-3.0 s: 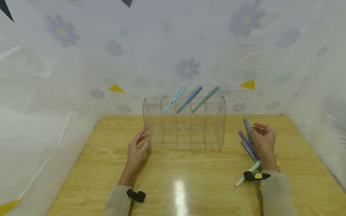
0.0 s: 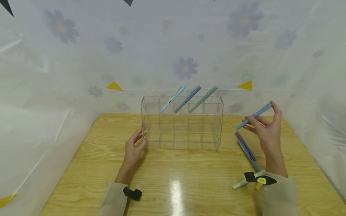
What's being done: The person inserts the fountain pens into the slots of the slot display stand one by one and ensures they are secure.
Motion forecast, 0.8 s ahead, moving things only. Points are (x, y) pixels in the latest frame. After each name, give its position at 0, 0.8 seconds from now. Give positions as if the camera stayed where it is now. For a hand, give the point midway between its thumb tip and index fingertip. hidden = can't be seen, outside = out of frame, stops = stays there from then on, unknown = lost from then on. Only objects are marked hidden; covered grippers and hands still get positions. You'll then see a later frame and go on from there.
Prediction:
blue fountain pen: (254, 116) (224, 121)
right hand: (262, 110) (234, 109)

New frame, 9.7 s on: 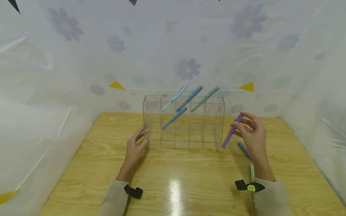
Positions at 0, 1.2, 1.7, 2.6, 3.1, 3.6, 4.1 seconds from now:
purple fountain pen: (232, 131) (208, 117) (201, 113) (188, 119) stops
right hand: (239, 118) (220, 107) (213, 105) (197, 110) (199, 110) (200, 111) (202, 111)

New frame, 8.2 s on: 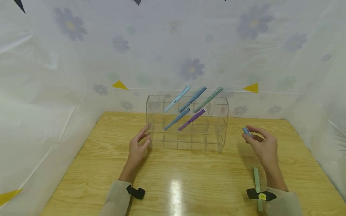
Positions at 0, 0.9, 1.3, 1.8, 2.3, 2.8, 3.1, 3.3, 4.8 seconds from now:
blue fountain pen: (249, 135) (236, 138) (231, 129) (223, 120) (221, 113) (213, 116) (207, 119) stops
right hand: (247, 132) (236, 123) (233, 115) (233, 108) (235, 104) (226, 108) (220, 110) (218, 110) (225, 112)

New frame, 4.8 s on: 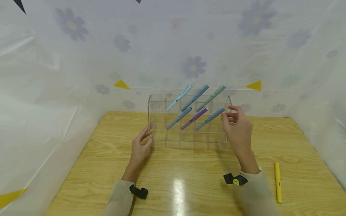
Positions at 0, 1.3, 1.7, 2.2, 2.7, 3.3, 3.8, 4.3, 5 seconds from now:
yellow fountain pen: (278, 182) (278, 182) (278, 182) (280, 183) (282, 183) (281, 173) (270, 161) (256, 151) (240, 145)
right hand: (227, 111) (271, 153) (282, 163) (280, 170) (277, 169) (274, 160) (263, 148) (254, 137) (238, 128)

